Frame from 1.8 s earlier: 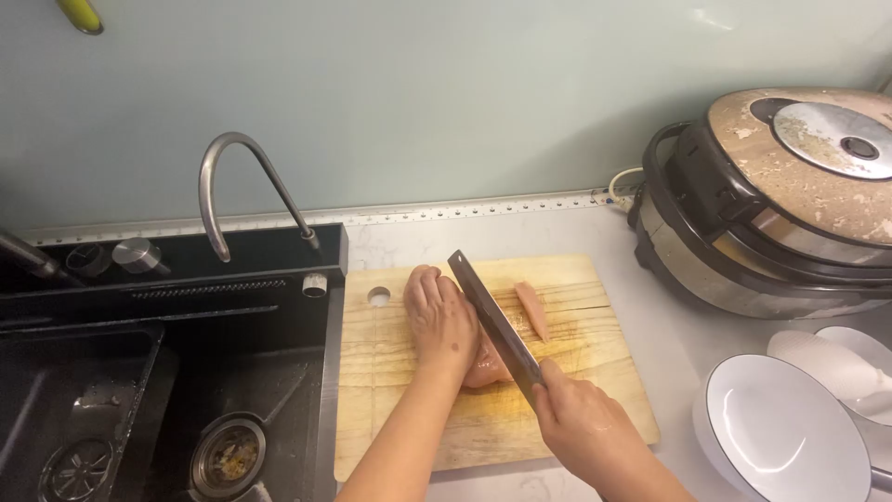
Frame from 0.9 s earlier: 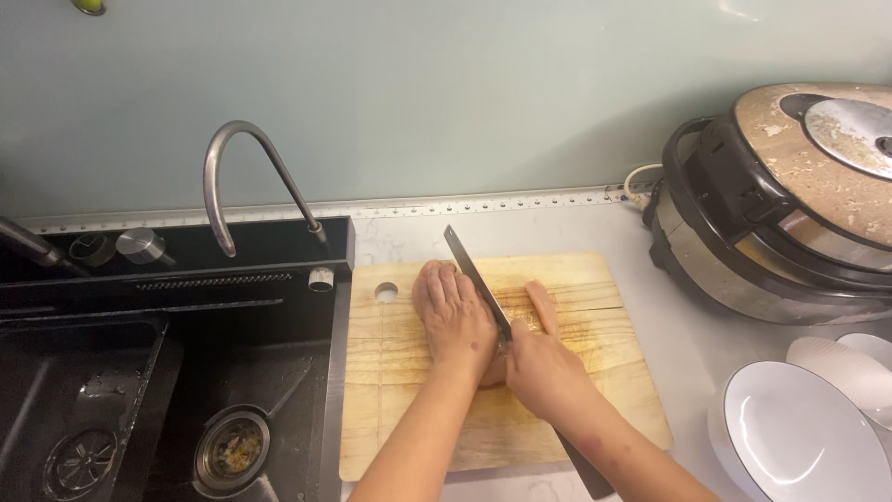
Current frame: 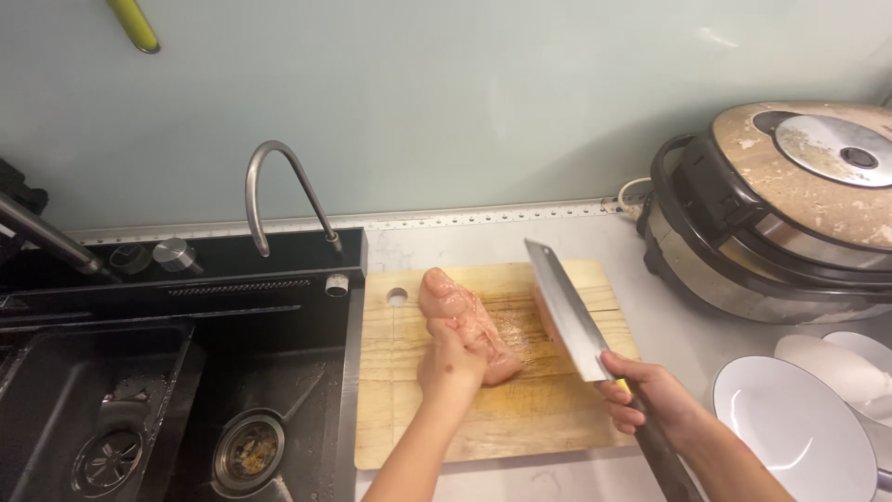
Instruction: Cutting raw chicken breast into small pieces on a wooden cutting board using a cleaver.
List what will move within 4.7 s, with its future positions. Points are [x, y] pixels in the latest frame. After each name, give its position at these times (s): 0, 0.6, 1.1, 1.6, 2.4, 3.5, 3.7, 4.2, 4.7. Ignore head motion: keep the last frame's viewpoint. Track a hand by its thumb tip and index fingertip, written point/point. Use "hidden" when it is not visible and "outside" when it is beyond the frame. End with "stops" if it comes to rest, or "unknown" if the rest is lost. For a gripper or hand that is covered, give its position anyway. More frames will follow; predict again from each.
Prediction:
steel cleaver with dark handle: [577, 326] [584, 323] [600, 314] [525, 348] [469, 376] [481, 395] [520, 338] [591, 320] [543, 336]
raw chicken breast: [472, 326] [467, 338] [504, 365] [462, 350] [464, 337] stops
short raw chicken piece: hidden hidden hidden hidden [425, 383] [345, 375] [411, 326] [526, 312] [513, 327]
raw chicken strip: [545, 315] [577, 305] stops
left hand: [480, 343]/[450, 324] [466, 349]/[431, 327] [470, 298]/[456, 271] [473, 350]/[457, 351] [415, 367]/[399, 375] [347, 346]/[343, 352] [412, 301]/[405, 297] [508, 329]/[480, 305] [494, 328]/[488, 325]
right hand: [604, 349]/[606, 374] [614, 349]/[610, 372] [623, 342]/[619, 367] [560, 375]/[545, 390] [509, 415]/[517, 424] [520, 435]/[534, 447] [548, 371]/[545, 371] [616, 358]/[621, 373] [586, 376]/[597, 378]

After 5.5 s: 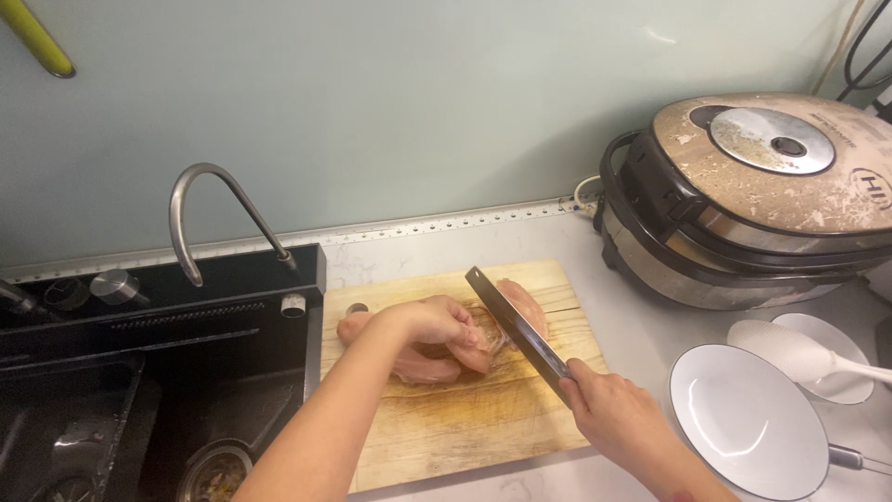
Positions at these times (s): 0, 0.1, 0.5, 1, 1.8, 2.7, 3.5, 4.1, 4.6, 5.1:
steel cleaver with dark handle: [527, 342] [522, 341] [494, 329] [548, 327] [492, 346] [528, 342] [500, 340] [450, 352] [445, 343] [450, 344]
raw chicken breast: [413, 363] [413, 363] [413, 363] [413, 363] [395, 367] [430, 406] [435, 363] [401, 365] stops
short raw chicken piece: [471, 351] [471, 351] [479, 369] [482, 328] [496, 325] stops
left hand: [481, 341]/[476, 343] [478, 344]/[470, 346] [488, 367]/[486, 368] [471, 310]/[469, 286] [398, 336]/[361, 323] [472, 355]/[440, 342] [431, 308]/[424, 288] [430, 306]/[420, 301] [429, 307]/[419, 297] [430, 305]/[420, 292]
right hand: [567, 382]/[576, 385] [560, 383]/[567, 387] [530, 367]/[540, 358] [579, 362]/[588, 381] [527, 381]/[535, 395] [556, 371]/[563, 393] [524, 381]/[526, 393] [466, 420]/[474, 417] [461, 405]/[469, 397] [473, 416]/[478, 394]

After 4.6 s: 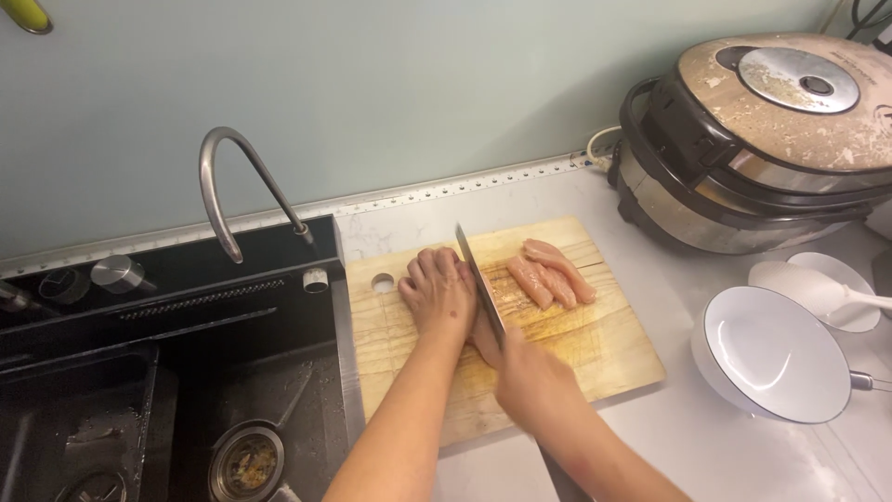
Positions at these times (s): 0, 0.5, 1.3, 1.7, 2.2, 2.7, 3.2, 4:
steel cleaver with dark handle: [488, 301] [490, 303] [562, 306] [583, 279] [494, 305] [459, 265] [458, 266] [533, 299]
raw chicken strip: hidden hidden hidden [546, 271] [523, 273] stops
left hand: [464, 267]/[451, 258] [464, 265]/[453, 253] [466, 271]/[450, 255] [453, 263]/[434, 253] stops
right hand: [511, 361]/[517, 353] [522, 371]/[523, 350] [593, 346]/[596, 341] [605, 303]/[593, 318] [517, 340]/[505, 340] [481, 322]/[493, 313] [482, 316]/[488, 316] [553, 332]/[556, 319]

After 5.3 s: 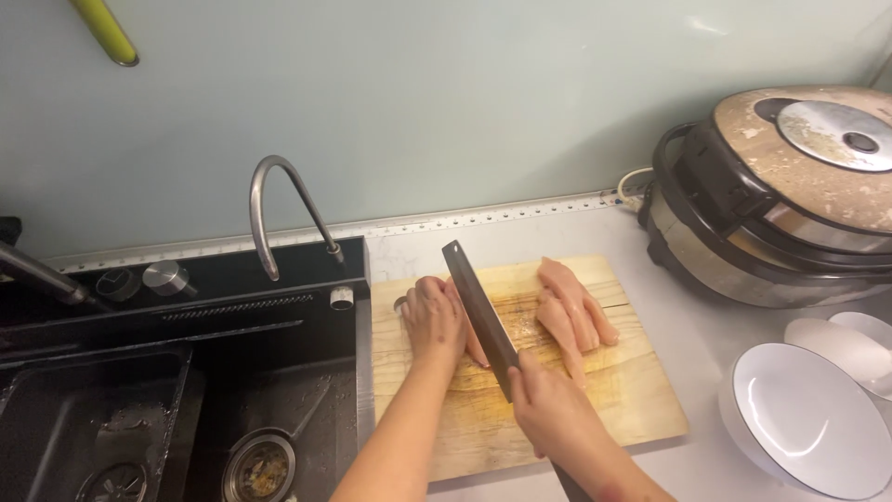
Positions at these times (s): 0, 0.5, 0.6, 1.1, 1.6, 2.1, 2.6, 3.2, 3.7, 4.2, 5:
steel cleaver with dark handle: [491, 332] [466, 290] [468, 294] [460, 286] [497, 326] [520, 366] [601, 345] [648, 330] [516, 354] [581, 336] [585, 365]
raw chicken breast: [472, 343] [472, 343] [472, 343] [472, 343] [472, 343] [466, 331] [514, 351] [496, 355] [496, 375] [478, 350] [526, 352]
curved raw chicken strip: hidden hidden hidden hidden hidden hidden [563, 343] [637, 328] stops
left hand: [453, 284]/[445, 292] [453, 288]/[449, 286] [453, 285]/[447, 285] [457, 287]/[445, 283] [474, 286]/[462, 285] [439, 291]/[438, 287] [492, 362]/[496, 346] [457, 360]/[466, 350] [477, 372]/[491, 370] [472, 349]/[462, 324] [501, 314]/[519, 335]
right hand: [511, 374]/[521, 388] [484, 330]/[492, 347] [490, 334]/[496, 351] [484, 321]/[488, 328] [513, 359]/[522, 371] [547, 395]/[552, 406] [633, 365]/[627, 395] [657, 355]/[641, 376] [554, 394]/[566, 398] [611, 365]/[609, 375] [619, 391]/[624, 403]

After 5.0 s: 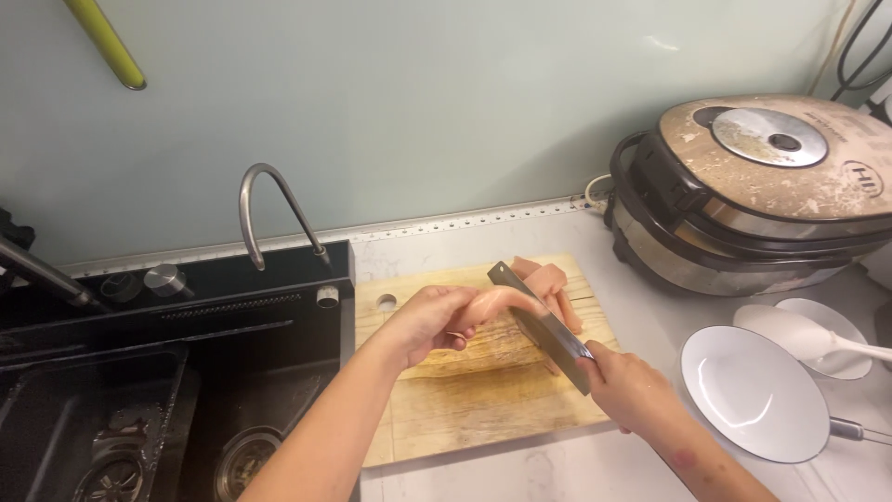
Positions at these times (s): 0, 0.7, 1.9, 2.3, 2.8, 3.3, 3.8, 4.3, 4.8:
steel cleaver with dark handle: [552, 337] [571, 335] [483, 333] [466, 323] [468, 302] [527, 286] [562, 280] [547, 302] [499, 331]
raw chicken breast: [482, 307] [429, 343] [471, 340] [468, 337] [467, 337] [459, 336] [451, 335] [442, 334] [441, 329]
left hand: [474, 290]/[490, 308] [503, 325]/[501, 320] [481, 338]/[466, 332] [477, 341]/[466, 332] [474, 342]/[464, 338] [504, 319]/[486, 301] [497, 326]/[498, 322] [476, 241]/[473, 237] [504, 250]/[498, 247]
right hand: [581, 358]/[587, 370] [603, 367]/[608, 389] [536, 378]/[531, 362] [525, 368]/[513, 346] [518, 343]/[506, 325] [555, 308]/[535, 310] [584, 306]/[568, 311] [572, 326]/[556, 319] [520, 347]/[511, 354]

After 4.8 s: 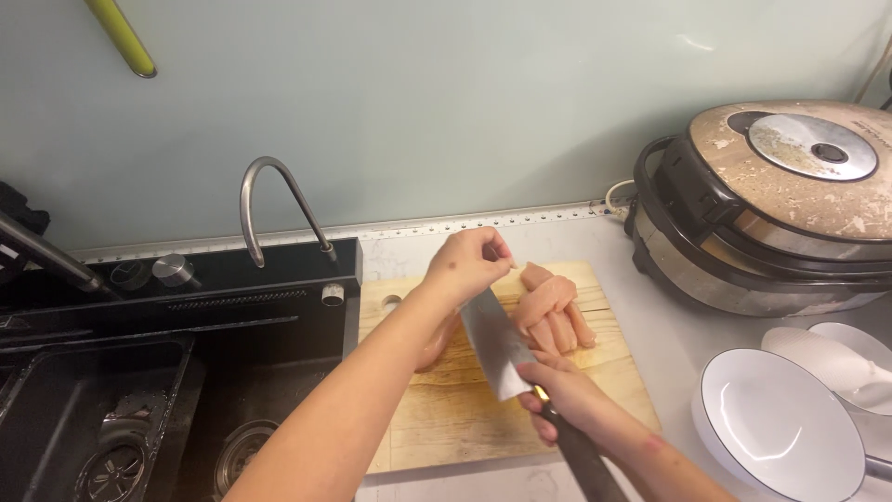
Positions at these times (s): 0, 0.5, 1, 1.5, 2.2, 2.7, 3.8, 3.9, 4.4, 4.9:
steel cleaver with dark handle: [499, 349] [475, 335] [547, 307] [548, 342] [493, 364] [491, 339] [494, 342] [477, 350] [449, 326] [486, 343]
raw chicken breast: [438, 344] [436, 349] [436, 349] [461, 321] [465, 352] [463, 354] [450, 357] [450, 357] [446, 359] [442, 358]
left hand: [508, 263]/[502, 259] [529, 259]/[528, 253] [331, 342]/[313, 320] [461, 332]/[461, 321] [464, 344]/[457, 339] [457, 339]/[450, 341] [444, 349]/[438, 346] [446, 348]/[440, 347] [448, 350]/[442, 344] [438, 352]/[431, 347]
right hand: [521, 367]/[511, 373] [490, 340]/[488, 354] [567, 336]/[555, 320] [573, 371]/[565, 364] [525, 426]/[535, 420] [516, 382]/[525, 378] [516, 383]/[527, 383] [505, 395]/[515, 394] [469, 368]/[476, 377] [508, 377]/[511, 362]

